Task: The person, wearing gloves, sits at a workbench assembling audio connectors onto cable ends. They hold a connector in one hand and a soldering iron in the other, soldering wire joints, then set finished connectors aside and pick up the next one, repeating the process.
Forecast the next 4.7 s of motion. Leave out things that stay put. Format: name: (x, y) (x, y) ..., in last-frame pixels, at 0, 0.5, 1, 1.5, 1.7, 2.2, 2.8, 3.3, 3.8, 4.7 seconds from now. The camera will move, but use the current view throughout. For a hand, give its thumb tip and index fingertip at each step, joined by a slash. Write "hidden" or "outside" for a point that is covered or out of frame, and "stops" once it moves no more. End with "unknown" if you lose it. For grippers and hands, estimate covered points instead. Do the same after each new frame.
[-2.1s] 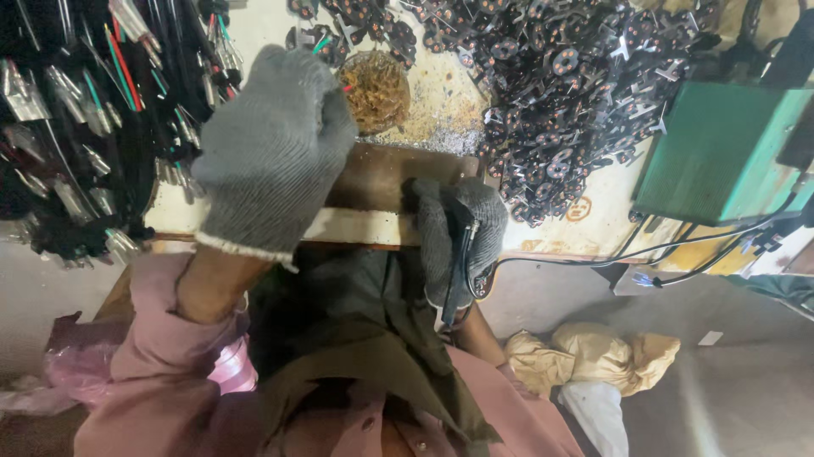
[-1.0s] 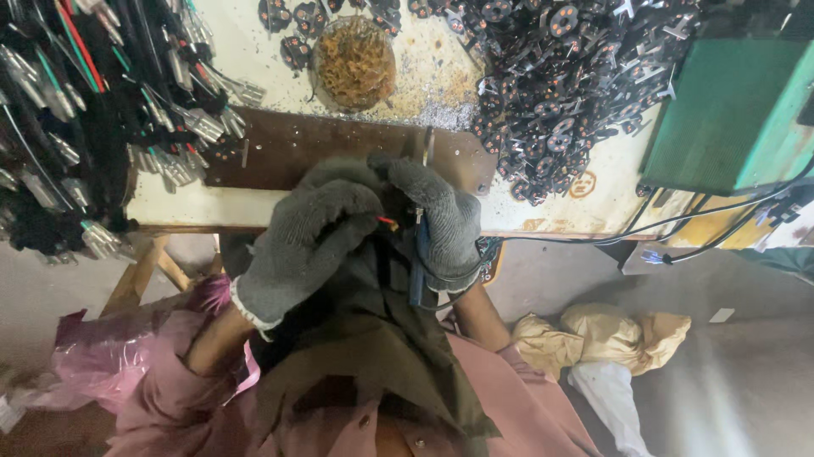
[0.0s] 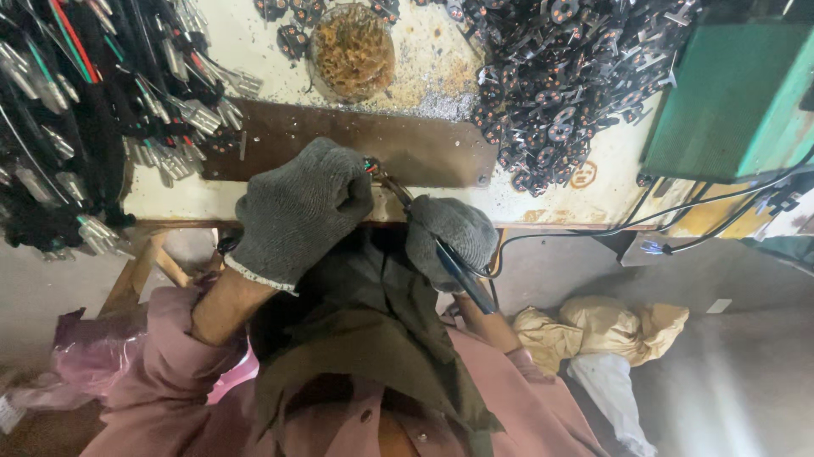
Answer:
blue-handled soldering iron: (440, 245) (426, 248) (426, 246) (420, 237) (423, 236) (425, 245) (445, 223) (452, 196) (495, 225) (498, 237)
black cable with red and green wires: (368, 169) (366, 164) (366, 177) (365, 163) (365, 163) (367, 162) (321, 151) (328, 149) (365, 164) hidden
round black connector: (376, 166) (372, 159) (372, 159) (372, 159) (371, 156) (372, 155) (331, 151) (338, 148) (373, 161) hidden
left hand: (363, 187)/(357, 175) (368, 181)/(361, 170) (363, 191)/(357, 179) (364, 194)/(357, 174) (362, 191)/(357, 173) (364, 186)/(355, 169) (325, 171)/(315, 162) (333, 168)/(326, 164) (358, 176)/(354, 171) (428, 153)/(427, 101)
right hand: (412, 228)/(424, 198) (394, 232)/(399, 213) (399, 226)/(403, 214) (393, 213)/(401, 202) (398, 223)/(404, 206) (407, 234)/(407, 217) (416, 194)/(418, 181) (425, 168)/(433, 137) (458, 165)/(472, 149) (470, 208)/(468, 194)

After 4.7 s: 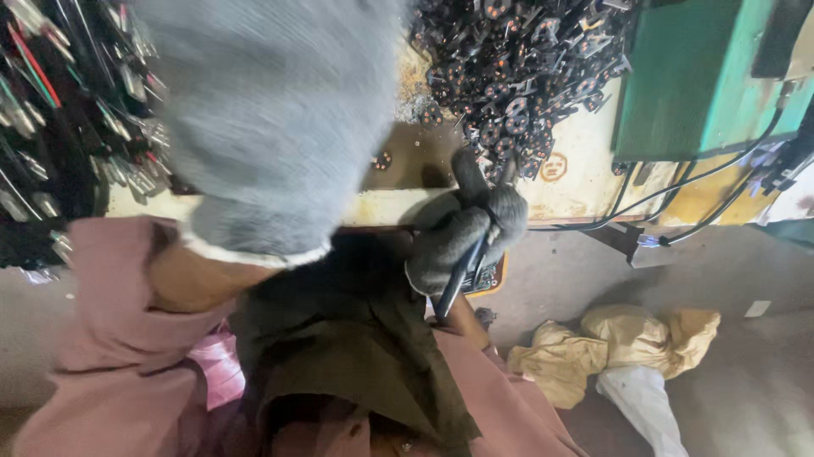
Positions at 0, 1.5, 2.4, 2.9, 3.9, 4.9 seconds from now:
blue-handled soldering iron: (478, 244) (462, 213) (379, 243) (460, 261) (408, 237) (436, 209)
black cable with red and green wires: hidden outside (262, 171) (298, 212) (322, 222) hidden
left hand: (374, 153)/(365, 101) outside (180, 204)/(236, 236) (295, 224)/(295, 214) (298, 235)/(296, 206) (47, 174)/outside
right hand: (444, 216)/(446, 203) (458, 185)/(470, 165) (354, 210)/(347, 190) (462, 242)/(428, 224) (335, 224)/(340, 198) (396, 176)/(417, 161)

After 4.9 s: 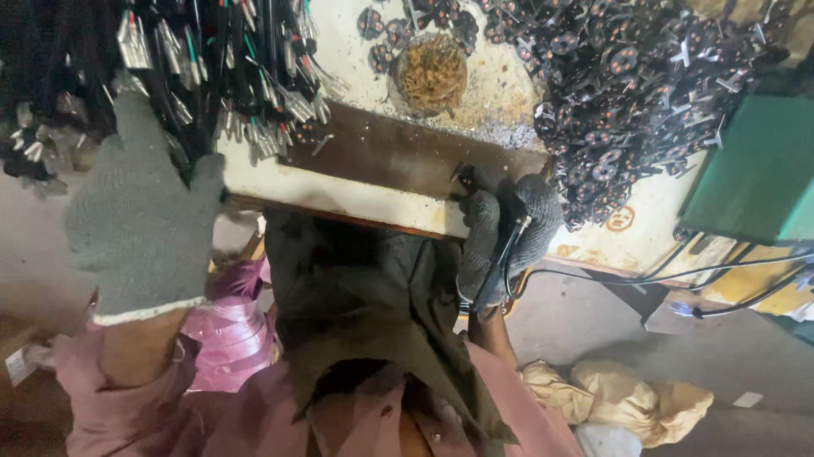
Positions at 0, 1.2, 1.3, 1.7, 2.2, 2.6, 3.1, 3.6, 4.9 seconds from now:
blue-handled soldering iron: (511, 241) (489, 261) (550, 286) (480, 254) (478, 269) (488, 262) (531, 258) (499, 255) (541, 240)
black cable with red and green wires: hidden (411, 233) (402, 221) (406, 229) (406, 248) (403, 221) (391, 197) (407, 226) outside
left hand: (207, 137)/(162, 79) (400, 246)/(399, 234) (391, 230)/(389, 223) (397, 243)/(401, 223) (396, 250)/(404, 241) (397, 223)/(403, 232) (377, 206)/(386, 219) (395, 219)/(405, 231) (186, 66)/(167, 36)
right hand: (479, 201)/(505, 192) (449, 230)/(448, 219) (522, 257)/(531, 243) (426, 236)/(429, 222) (429, 244)/(438, 215) (438, 247)/(469, 216) (501, 221)/(517, 207) (447, 237)/(470, 209) (518, 197)/(553, 202)

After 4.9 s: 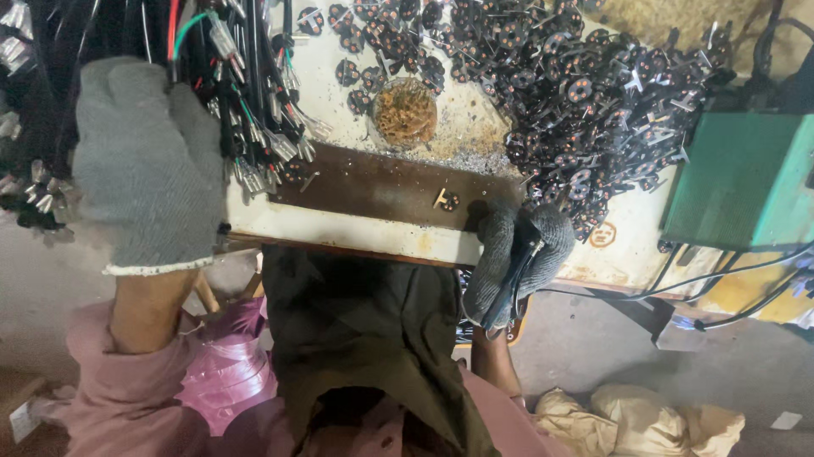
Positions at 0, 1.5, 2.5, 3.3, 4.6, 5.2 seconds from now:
blue-handled soldering iron: (524, 260) (427, 309) (465, 268) (448, 278) (459, 247) (460, 279)
round black connector: (448, 201) (448, 201) (448, 201) (448, 201) (426, 200) (416, 195)
black cable with red and green wires: hidden (229, 167) (393, 246) (381, 246) (401, 212) (407, 199)
left hand: (179, 119)/(162, 95) (340, 231)/(354, 206) (375, 259)/(385, 239) (371, 259)/(379, 252) (386, 217)/(381, 203) (403, 215)/(402, 199)
right hand: (499, 220)/(532, 223) (368, 284)/(375, 261) (414, 262)/(438, 235) (397, 267)/(420, 237) (421, 212)/(444, 198) (446, 271)/(450, 257)

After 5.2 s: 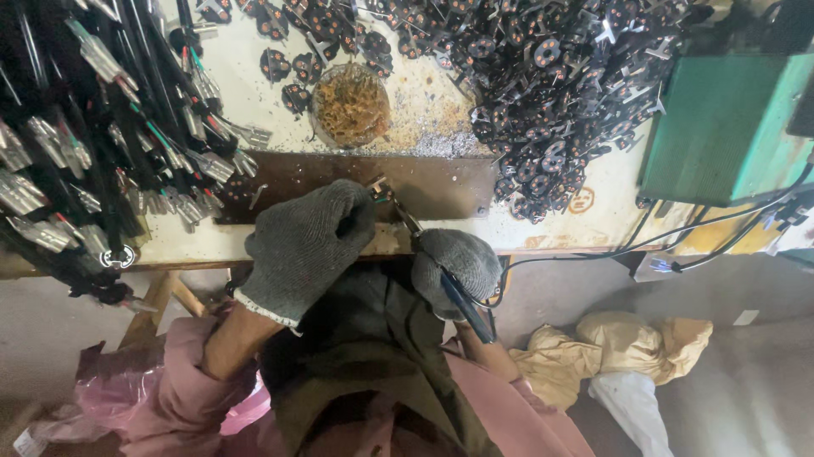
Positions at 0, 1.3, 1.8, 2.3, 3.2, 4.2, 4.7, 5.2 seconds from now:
blue-handled soldering iron: (440, 268) (440, 273) (426, 270) (427, 264) (434, 258) (415, 232) (439, 265) (459, 254)
round black connector: (380, 190) (382, 193) (378, 190) (378, 188) (381, 190) (368, 192) (361, 193) (378, 191)
black cable with red and green wires: (371, 197) (374, 202) (374, 197) (373, 196) (375, 198) (376, 198) (348, 237) (360, 220)
left hand: (369, 215)/(365, 197) (377, 218)/(367, 203) (374, 211)/(367, 203) (374, 216)/(361, 206) (373, 208)/(364, 203) (377, 226)/(359, 212) (358, 251)/(341, 222) (355, 239)/(353, 225)
right hand: (425, 261)/(427, 246) (407, 256)/(410, 243) (401, 246)/(404, 242) (397, 246)/(405, 237) (411, 244)/(416, 230) (413, 198)/(425, 173) (389, 235)/(400, 220) (380, 235)/(396, 211)

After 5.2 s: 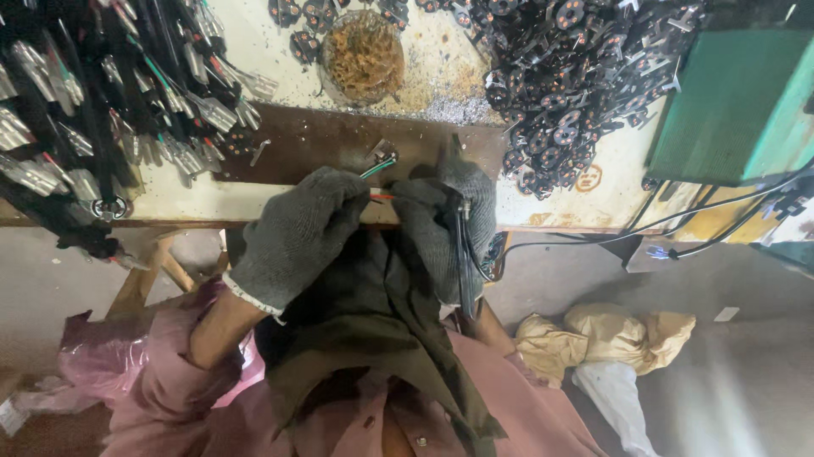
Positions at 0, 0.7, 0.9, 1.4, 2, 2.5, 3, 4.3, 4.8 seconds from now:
blue-handled soldering iron: (463, 228) (469, 249) (464, 228) (430, 216) (426, 220) (438, 218) (432, 212) (431, 243) (438, 240)
round black connector: (385, 156) (335, 129) outside hidden hidden (397, 165) hidden hidden (385, 161)
black cable with red and green wires: (364, 188) (336, 156) (308, 31) (379, 205) (379, 183) (382, 178) (390, 198) (384, 171) (379, 166)
left hand: (359, 206)/(358, 190) (341, 166)/(326, 160) (326, 59)/(321, 44) (370, 223)/(371, 205) (370, 195)/(368, 180) (372, 189)/(371, 170) (381, 210)/(383, 190) (380, 166)/(365, 175) (382, 183)/(370, 176)
right hand: (383, 206)/(400, 182) (426, 210)/(436, 195) (418, 181)/(436, 170) (398, 196)/(407, 171) (393, 196)/(404, 173) (397, 185)/(418, 167) (410, 190)/(419, 162) (407, 228)/(409, 210) (405, 224)/(414, 211)

